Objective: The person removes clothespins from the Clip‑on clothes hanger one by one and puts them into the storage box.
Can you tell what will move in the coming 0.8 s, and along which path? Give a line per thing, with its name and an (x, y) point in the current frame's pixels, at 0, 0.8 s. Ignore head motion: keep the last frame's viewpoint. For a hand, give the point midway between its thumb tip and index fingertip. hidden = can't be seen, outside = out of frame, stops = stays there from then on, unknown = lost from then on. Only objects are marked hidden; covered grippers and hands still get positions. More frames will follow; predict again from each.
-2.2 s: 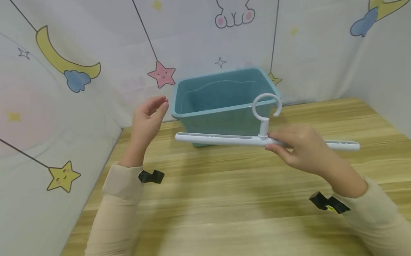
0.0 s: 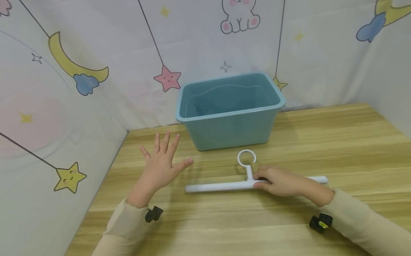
left hand: (183, 146) (189, 157)

